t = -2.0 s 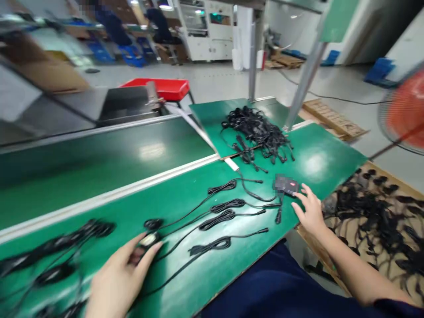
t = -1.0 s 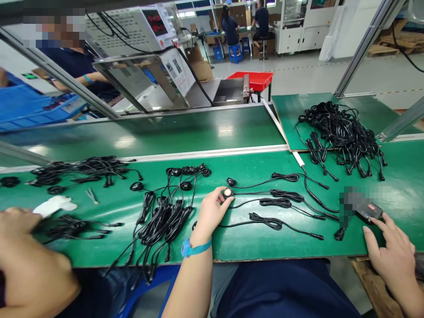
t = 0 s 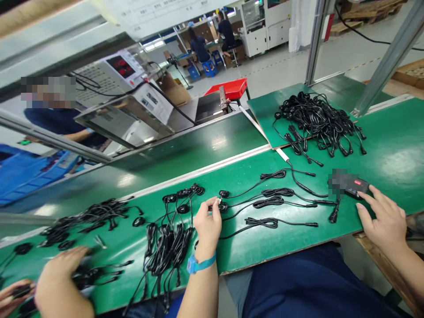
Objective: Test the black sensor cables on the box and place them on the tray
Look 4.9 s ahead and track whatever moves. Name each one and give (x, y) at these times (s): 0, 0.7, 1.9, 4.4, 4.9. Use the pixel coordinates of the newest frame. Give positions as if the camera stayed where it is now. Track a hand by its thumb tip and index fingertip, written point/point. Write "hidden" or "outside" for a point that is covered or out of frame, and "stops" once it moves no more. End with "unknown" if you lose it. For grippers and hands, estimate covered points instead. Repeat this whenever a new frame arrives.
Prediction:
small pale metal test piece: (218, 201) (219, 195) (225, 189) stops
left hand: (216, 201)/(217, 201) (221, 194)/(219, 196) (301, 203)/(301, 194) (325, 196)/(323, 198) (325, 198)/(326, 201)
right hand: (359, 203)/(360, 194) (359, 204)/(359, 194) (326, 203)/(321, 200) unknown

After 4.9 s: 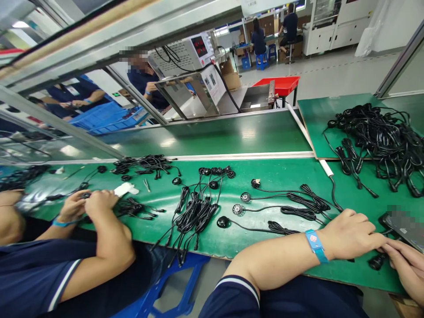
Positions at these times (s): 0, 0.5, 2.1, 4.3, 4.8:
small pale metal test piece: (256, 181) (256, 181) (252, 184) (241, 182) (241, 182)
left hand: (374, 237)/(371, 241) (367, 236)/(363, 239) (257, 185)/(250, 185) (280, 193)/(284, 180) (343, 249)/(338, 220)

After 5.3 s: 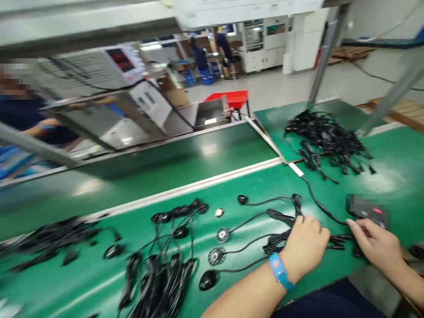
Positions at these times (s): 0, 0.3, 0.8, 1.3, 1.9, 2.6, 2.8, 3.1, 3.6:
black sensor cable: (297, 205) (295, 207) (296, 204) (301, 208) (302, 216) (309, 228) (322, 240) outside (393, 317)
black sensor cable: (282, 218) (277, 218) (279, 218) (276, 218) (279, 231) (283, 224) (293, 234) (346, 270) (353, 276)
black sensor cable: (278, 238) (274, 239) hidden hidden (276, 241) (281, 231) (291, 244) (346, 285) (361, 293)
black sensor cable: (274, 249) (268, 251) hidden hidden (272, 247) (280, 238) (292, 254) outside outside
left hand: (324, 239)/(322, 239) (314, 239)/(318, 243) (316, 239)/(315, 237) (326, 254)/(323, 242) (227, 272)/(241, 244) (265, 237)/(267, 232) (277, 259)/(277, 255) (350, 303)/(328, 296) (365, 308)/(364, 304)
right hand: (350, 227)/(357, 231) (356, 223)/(360, 231) (353, 220)/(357, 221) (347, 217)/(352, 218) (371, 233)/(366, 232) outside outside outside outside

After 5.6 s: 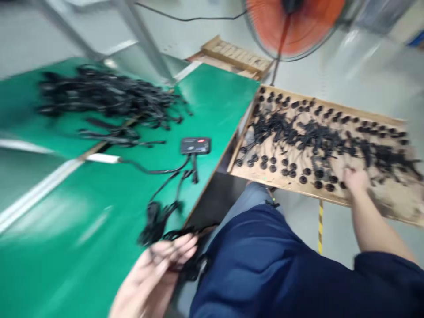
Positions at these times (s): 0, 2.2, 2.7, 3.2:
black sensor cable: (152, 223) hidden hidden (178, 223)
black sensor cable: (166, 221) hidden hidden (191, 215)
black sensor cable: (182, 235) (340, 162) (339, 162) (343, 162)
black sensor cable: (351, 157) (337, 150) stops
right hand: (340, 163)/(340, 163) (336, 176)/(337, 178) (337, 177)/(339, 180) (336, 173)/(342, 169)

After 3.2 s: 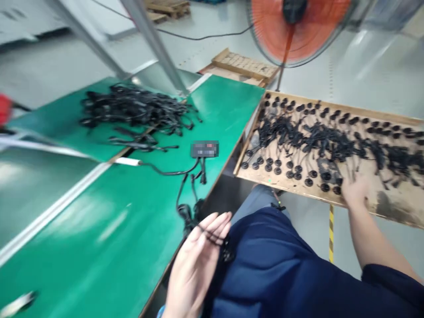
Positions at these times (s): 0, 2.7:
black sensor cable: (185, 216) (238, 241)
black sensor cable: (351, 163) (344, 153)
left hand: (205, 231)/(214, 216) (224, 221)/(226, 214)
right hand: (344, 175)/(350, 171) (327, 174)/(327, 174)

